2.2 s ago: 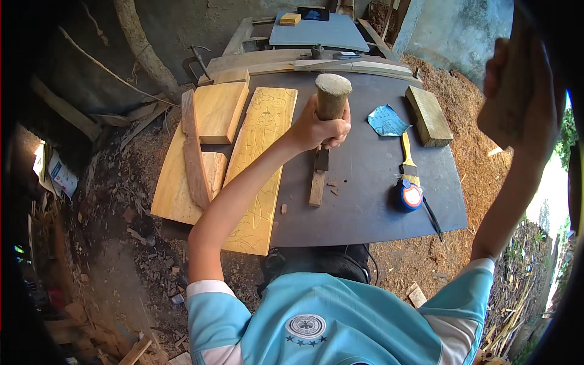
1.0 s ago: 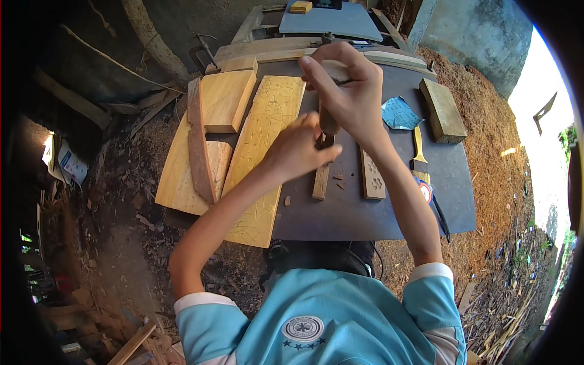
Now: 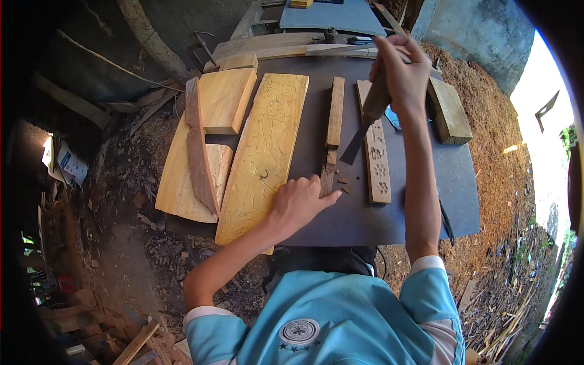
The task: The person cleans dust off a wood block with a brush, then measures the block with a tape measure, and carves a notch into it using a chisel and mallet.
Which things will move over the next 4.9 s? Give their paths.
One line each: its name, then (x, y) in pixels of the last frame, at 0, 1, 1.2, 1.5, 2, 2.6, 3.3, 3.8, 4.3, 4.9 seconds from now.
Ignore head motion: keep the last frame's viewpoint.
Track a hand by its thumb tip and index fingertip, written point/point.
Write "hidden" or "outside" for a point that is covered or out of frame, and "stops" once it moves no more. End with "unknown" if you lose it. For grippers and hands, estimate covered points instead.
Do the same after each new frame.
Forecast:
wooden-handled chisel: (372, 108) (436, 235) (416, 318) (410, 299) (411, 274) (393, 247) (395, 266) (373, 254) (383, 272) (376, 269)
notched wood block: (332, 144) (328, 197) (360, 193) (373, 177) (346, 157) (337, 148) (340, 152) (343, 166) (348, 165) (334, 165)
left hand: (336, 196)/(308, 196) (310, 187)/(300, 159) (329, 200)/(320, 171) (341, 210)/(338, 186) (341, 199)/(339, 180) (329, 189)/(324, 174) (324, 193)/(322, 187) (312, 194)/(297, 175) (320, 204)/(305, 187) (318, 210)/(304, 196)
right hand: (375, 40)/(378, 46) (440, 290)/(486, 272) outside (388, 350)/(423, 355) (396, 351)/(430, 358) (377, 320)/(414, 312) (390, 346)/(399, 343) (361, 331)/(379, 335) (388, 344)/(385, 340) (384, 341)/(378, 335)

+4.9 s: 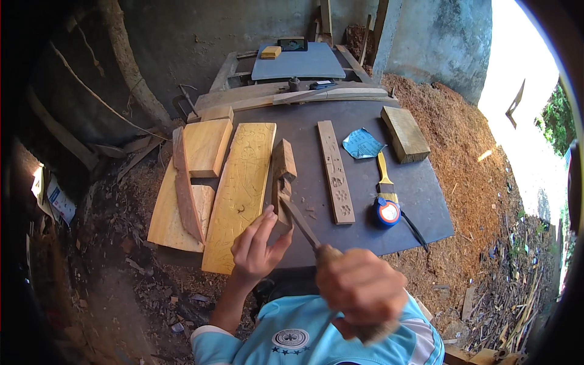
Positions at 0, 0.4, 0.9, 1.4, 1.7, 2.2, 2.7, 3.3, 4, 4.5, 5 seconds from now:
wooden-handled chisel: (328, 258) (334, 235) (340, 182) (335, 165) (324, 163) (315, 168) (313, 178) (312, 180) (307, 181) (308, 173) (303, 168)
notched wood block: (283, 181) (288, 184) (290, 182) (295, 181) (295, 180) (294, 179) (292, 180) (292, 180) (291, 179) (288, 185) (288, 185)
left hand: (285, 228)/(271, 215) (301, 235)/(290, 224) (311, 232)/(298, 209) (315, 225)/(297, 200) (312, 231)/(297, 202) (313, 232)/(297, 198) (313, 234)/(297, 198) (314, 235)/(297, 198) (313, 237)/(299, 200) (300, 221)/(290, 192) (326, 155)/(340, 141)
right hand: (350, 322)/(345, 319) (337, 292)/(350, 289) (331, 179)/(348, 158) (341, 129)/(351, 124) (328, 123)/(341, 118) (311, 135)/(333, 124) (315, 152)/(335, 139) (314, 156)/(336, 143) (307, 158)/(329, 143) (297, 150)/(326, 133) (297, 169)/(320, 134)

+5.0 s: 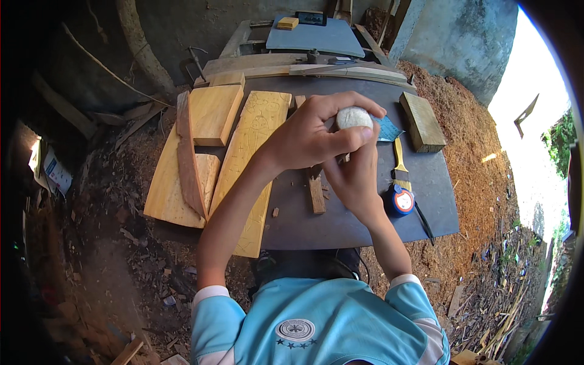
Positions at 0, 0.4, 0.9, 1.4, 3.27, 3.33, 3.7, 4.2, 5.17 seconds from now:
wooden-handled chisel: (332, 144) (329, 138) (331, 140) (335, 140) (330, 136) (331, 136) (332, 139) (321, 133) (356, 137)
flat wooden slat mallet: (351, 156) (353, 162) (382, 138) (411, 93) (501, 86) (500, 87) (489, 90) (414, 94) (444, 103)
left hand: (365, 133)/(376, 120) (363, 125)/(358, 122) (375, 133)/(365, 122) (379, 134)/(371, 123) (365, 124)/(360, 119) (366, 126)/(361, 120) (367, 129)/(362, 125) (346, 118)/(341, 111) (387, 124)/(381, 122)
right hand: (323, 144)/(354, 109) (349, 170)/(366, 154) (392, 157)/(404, 128) (424, 143)/(418, 86) (501, 128)/(505, 94) (498, 125)/(503, 93) (487, 132)/(500, 70) (439, 146)/(442, 75) (453, 152)/(462, 86)

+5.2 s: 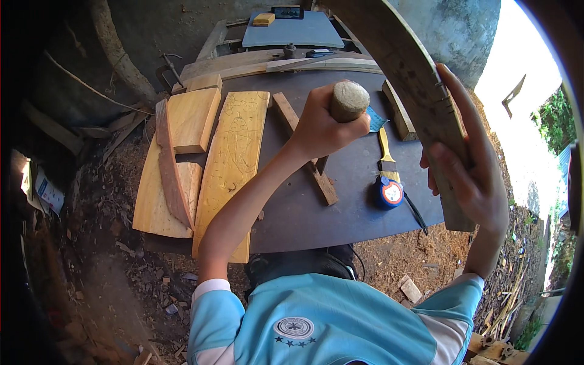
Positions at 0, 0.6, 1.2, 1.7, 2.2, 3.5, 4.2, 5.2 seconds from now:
wooden-handled chisel: (334, 133) (341, 138) (333, 135) (335, 135) (276, 116) (285, 166) (312, 108) (344, 129)
flat wooden slat mallet: (424, 91) (521, 77) (402, 91) (393, 91) (480, 94) (341, 156) (336, 153) (359, 162)
left hand: (366, 117)/(359, 115) (379, 122)/(373, 116) (369, 119)/(363, 113) (367, 119)/(362, 114) (285, 89)/(281, 84) (296, 172)/(300, 163) (354, 77)/(336, 81) (383, 110)/(373, 106)
right hand: (438, 143)/(445, 71) (498, 101)/(484, 95) (440, 119)/(432, 71) (401, 112)/(393, 52) (472, 108)/(460, 104) (330, 191)/(352, 145) (330, 191)/(350, 146) (350, 174)/(368, 133)

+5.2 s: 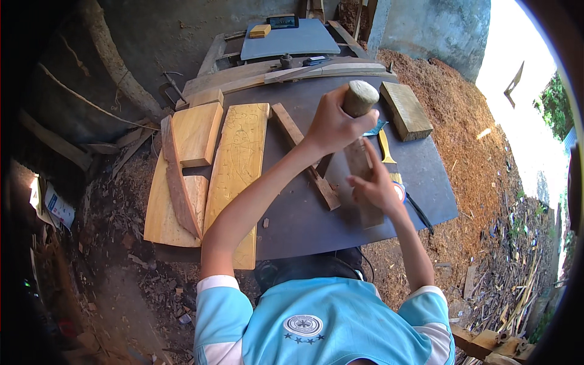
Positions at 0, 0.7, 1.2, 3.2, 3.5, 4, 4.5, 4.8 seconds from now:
wooden-handled chisel: (339, 135) (346, 145) (351, 146) (331, 132) (334, 134) (336, 139) (334, 138) (340, 137)
flat wooden slat mallet: (360, 166) (504, 98) (536, 103) (416, 111) (400, 121) (383, 97) (399, 121) (469, 105)
left hand: (376, 113)/(366, 110) (379, 132)/(376, 120) (378, 136)/(376, 125) (359, 110)/(350, 108) (363, 118)/(357, 112) (368, 124)/(365, 113) stops
right hand: (352, 179)/(367, 137) (479, 149)/(489, 100) (513, 131)/(501, 100) (427, 181)/(441, 112) (425, 179)/(433, 111) (400, 142)/(402, 83) (410, 164)/(413, 99) (461, 114)/(455, 88)

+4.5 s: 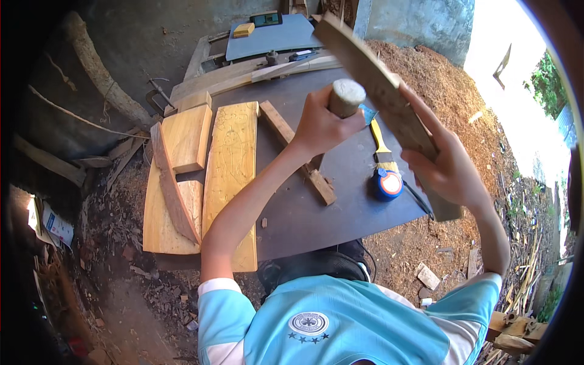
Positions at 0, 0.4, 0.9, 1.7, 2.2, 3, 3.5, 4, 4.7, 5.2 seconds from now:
wooden-handled chisel: (329, 130) (335, 129) (329, 132) (340, 130) (331, 135) (270, 169) (273, 157) (340, 147) (383, 170) (369, 183)
flat wooden slat mallet: (397, 109) (468, 90) (381, 87) (542, 86) (510, 82) (327, 160) (344, 157) stops
left hand: (362, 112)/(356, 110) (365, 114)/(359, 107) (361, 116)/(354, 111) (371, 116)/(364, 111) (356, 122)/(349, 116) (274, 171)/(252, 163) (295, 156)/(282, 148) (302, 168)/(298, 140) (297, 177)/(307, 147) (300, 178)/(304, 151)
right hand: (409, 152)/(409, 86) (459, 100)/(451, 74) (433, 135)/(431, 75) (526, 121)/(504, 96) (470, 106)/(461, 104) (323, 190)/(338, 153) (337, 147)/(343, 101) (366, 128)/(343, 129) (439, 164)/(423, 146) (422, 199)/(409, 172)

